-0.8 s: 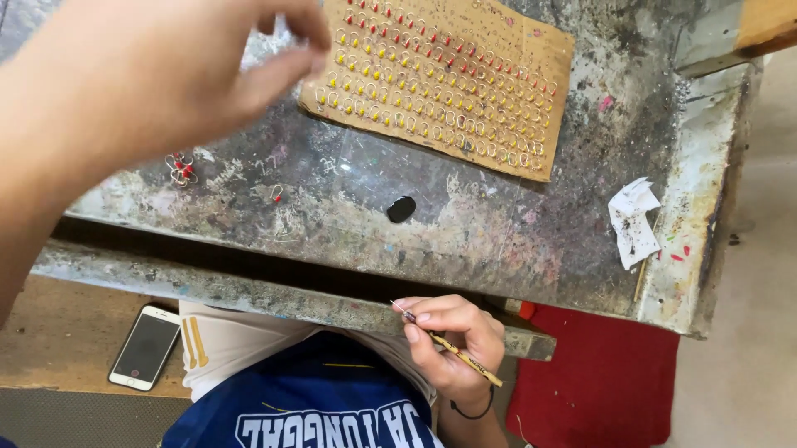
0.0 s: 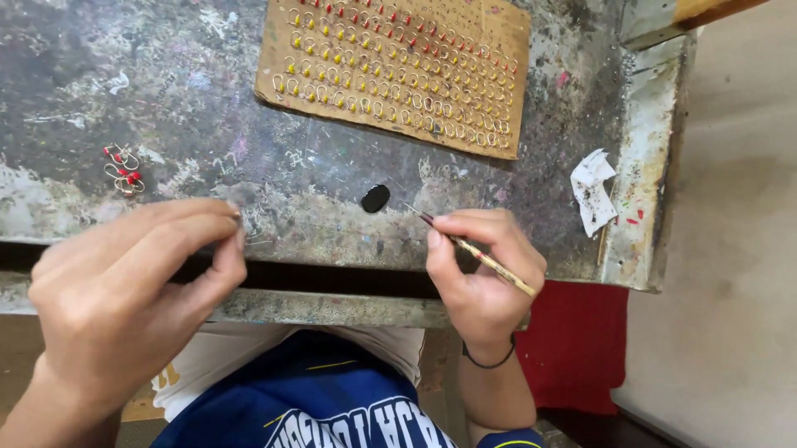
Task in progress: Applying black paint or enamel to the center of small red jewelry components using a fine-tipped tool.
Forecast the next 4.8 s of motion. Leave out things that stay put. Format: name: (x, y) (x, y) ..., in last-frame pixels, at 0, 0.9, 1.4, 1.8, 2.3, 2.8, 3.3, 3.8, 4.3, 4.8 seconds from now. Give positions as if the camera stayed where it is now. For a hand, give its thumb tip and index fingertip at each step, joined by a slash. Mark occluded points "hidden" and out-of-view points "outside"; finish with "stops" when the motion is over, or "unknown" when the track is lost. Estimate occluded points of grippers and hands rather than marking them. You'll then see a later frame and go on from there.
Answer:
fine-tipped tool with wooden handle: (474, 253) (446, 226) (403, 328) (394, 319) stops
left hand: (231, 214)/(231, 226) (315, 283)/(315, 292) (310, 280)/(304, 291) stops
right hand: (438, 225)/(439, 228) (415, 208)/(415, 210) (360, 305)/(380, 307) (351, 297)/(372, 305) (346, 297)/(368, 304) stops

